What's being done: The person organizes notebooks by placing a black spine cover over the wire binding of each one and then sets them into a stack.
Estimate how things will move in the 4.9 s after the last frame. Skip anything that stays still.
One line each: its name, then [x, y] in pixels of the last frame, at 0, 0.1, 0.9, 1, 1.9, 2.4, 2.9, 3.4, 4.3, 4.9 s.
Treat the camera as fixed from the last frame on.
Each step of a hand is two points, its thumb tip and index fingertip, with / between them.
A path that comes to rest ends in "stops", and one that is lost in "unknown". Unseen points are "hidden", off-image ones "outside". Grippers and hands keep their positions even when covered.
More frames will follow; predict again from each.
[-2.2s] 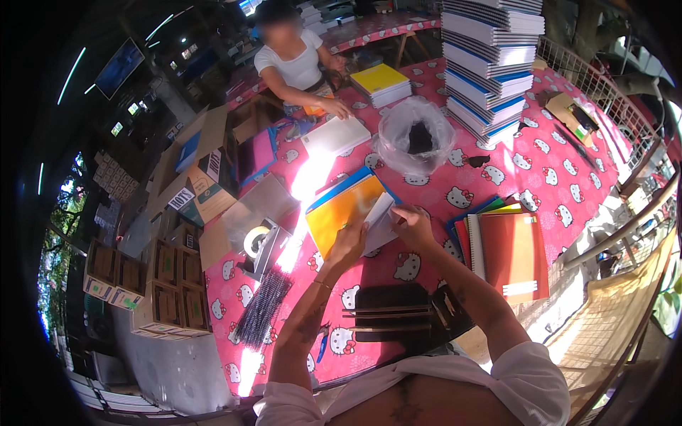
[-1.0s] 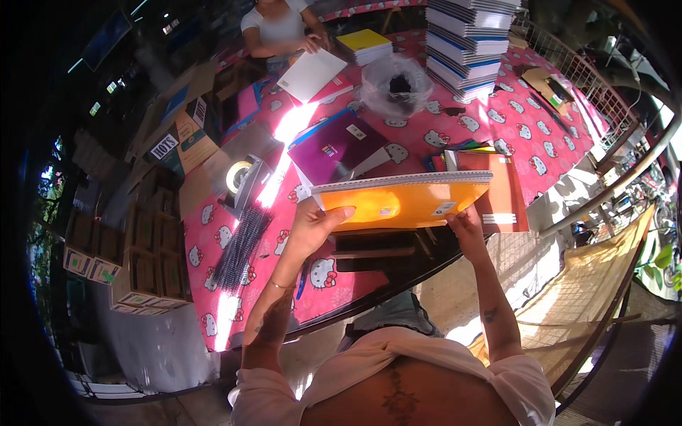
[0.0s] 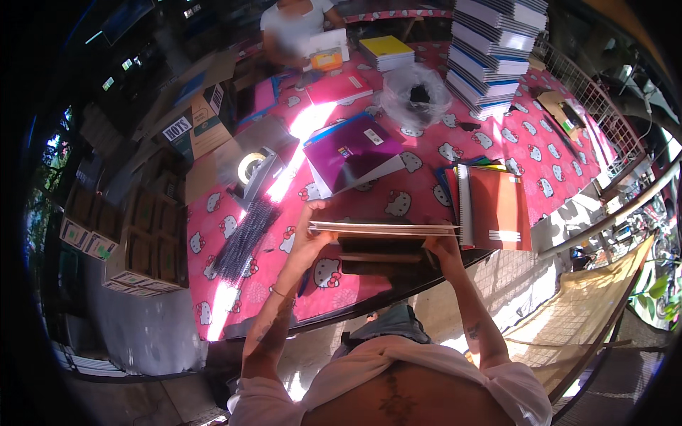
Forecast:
black spiral wire coil: hidden hidden hidden hidden [282, 265] [286, 260] [279, 252] [275, 244] [277, 244] [295, 227]
left hand: [333, 228]/[329, 207] [329, 235]/[321, 211] [321, 239]/[318, 222] [299, 234]/[296, 217] [315, 236]/[313, 231] [314, 231]/[313, 228] [318, 226]/[311, 220] [324, 228]/[320, 220] [333, 226]/[325, 219] [332, 228]/[325, 216]
right hand: [427, 240]/[429, 223] [421, 240]/[425, 221] [408, 242]/[420, 224] [416, 240]/[429, 221] [338, 222]/[327, 215] [332, 220]/[328, 212] [332, 225]/[333, 220] [334, 225]/[332, 218] [351, 225]/[343, 216] [361, 222]/[350, 207]

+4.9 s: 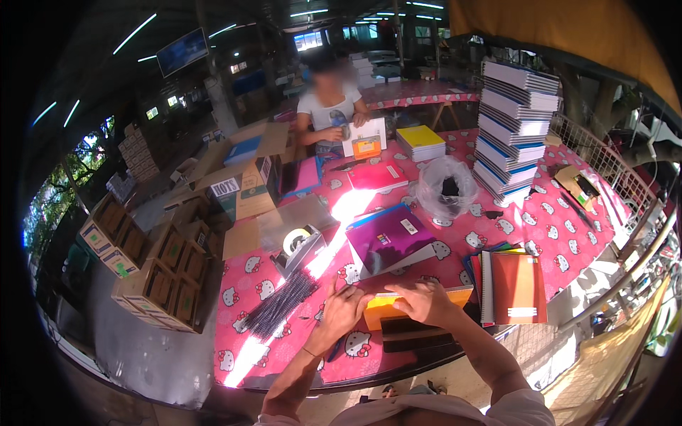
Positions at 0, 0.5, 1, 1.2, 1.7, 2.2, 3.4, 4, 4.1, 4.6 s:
orange notebook: [418, 306] [421, 304] [413, 306] [418, 307] [433, 309] [424, 305] [410, 303] [417, 300] [418, 297] [438, 297]
black spiral wire coil: [336, 300] [347, 298] [355, 295] [364, 289] [399, 300] [406, 296] [395, 296] [409, 292] [411, 289] [439, 289]
left hand: [370, 305]/[364, 294] [393, 321]/[369, 296] [399, 331]/[385, 301] [401, 326]/[387, 295] [399, 306]/[395, 288] [409, 305]/[397, 279] [430, 345]/[427, 314] [451, 314]/[434, 279] [455, 309]/[440, 275] [360, 332]/[344, 319]
right hand: [397, 301]/[389, 288] [405, 302]/[399, 292] [404, 302]/[398, 290] [405, 303]/[399, 289] [460, 307]/[459, 279] [441, 308]/[433, 297] [434, 307]/[428, 298] [434, 309]/[430, 299] [436, 310]/[431, 300] [447, 340]/[455, 322]

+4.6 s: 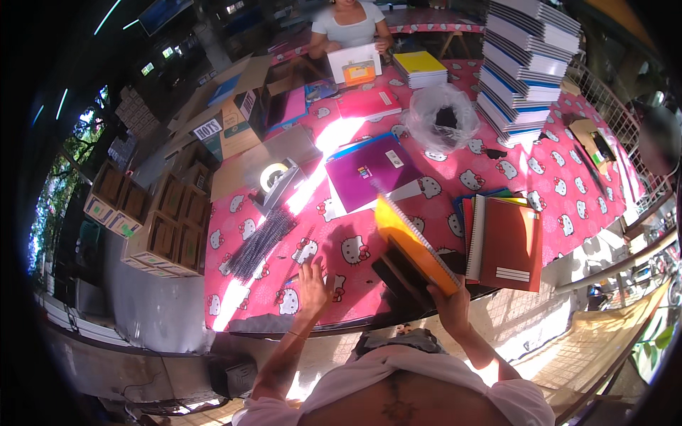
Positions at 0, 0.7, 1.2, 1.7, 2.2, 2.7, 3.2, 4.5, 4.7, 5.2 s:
orange notebook: [415, 245] [394, 241] [400, 242] [525, 225] [517, 241] stops
purple notebook: [373, 174] [373, 174] [373, 174] [373, 174] [377, 180] [366, 174] [420, 237] [360, 254] stops
blue-handled pliers: [296, 281] [335, 275] [329, 265] [317, 284] stops
black spiral wire coil: [420, 234] [396, 227] [405, 230] [557, 234] hidden hidden hidden hidden hidden hidden
black notebook stand: [406, 277] [390, 270] stops
left hand: [335, 274]/[320, 259] [317, 271]/[332, 265] [332, 265]/[329, 248] [332, 204]/[325, 195] [349, 200]/[333, 195] [331, 207]/[320, 187] [367, 231]/[370, 225] [302, 249]/[299, 243] [304, 247]/[302, 238] [298, 238]/[296, 227]
right hand: [423, 294]/[435, 274] [350, 242]/[350, 231] [352, 242]/[353, 233] [561, 215]/[556, 213] [447, 202]/[447, 194] [421, 202]/[419, 189] [453, 259]/[455, 244] [553, 289]/[580, 219] [555, 275]/[580, 213] [503, 276]/[524, 223]

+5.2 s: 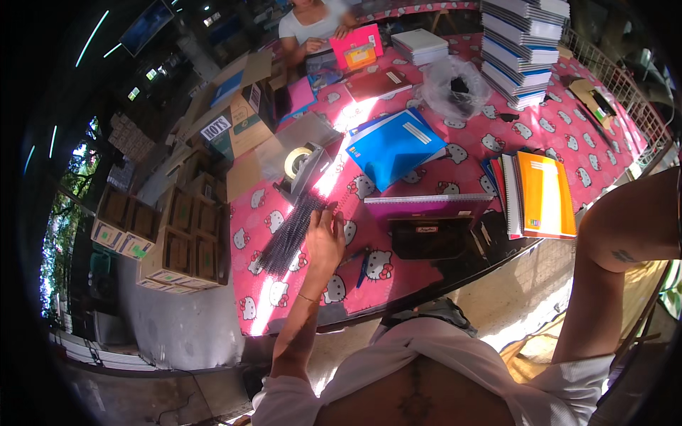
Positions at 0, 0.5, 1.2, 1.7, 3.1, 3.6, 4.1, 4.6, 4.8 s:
black spiral wire coil: [318, 226] [335, 231] [327, 228] [332, 208] [341, 204] [350, 196] [349, 193] [368, 190] [385, 198]
left hand: [339, 217]/[334, 206] [355, 216]/[356, 201] [360, 207]/[356, 205] [373, 205]/[374, 187] [375, 201]/[372, 191] [395, 205]/[373, 179] [402, 199]/[373, 167] [412, 223]/[398, 194] [399, 203]/[393, 195]
right hand: [570, 197]/[573, 151] [377, 207]/[372, 185] [382, 205]/[379, 201] [383, 202]/[381, 197] [405, 200]/[402, 190] [412, 201]/[407, 193] [411, 198]/[407, 192] [431, 200]/[423, 181] [432, 206]/[422, 191]

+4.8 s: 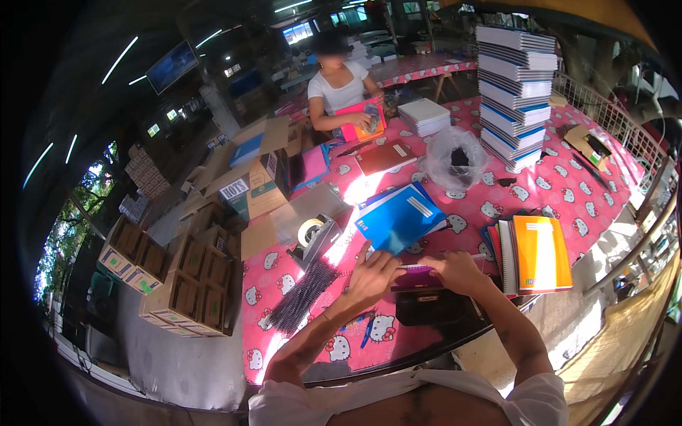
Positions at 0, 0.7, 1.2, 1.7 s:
black spiral wire coil: [389, 267] [412, 259] [429, 266] [417, 265]
left hand: [401, 272]/[396, 265] [432, 303]/[415, 273] [412, 274]/[402, 271] [429, 293]/[406, 265]
right hand: [432, 274]/[422, 261] [436, 275]/[427, 249] [455, 273]/[451, 267] [451, 273]/[451, 269]

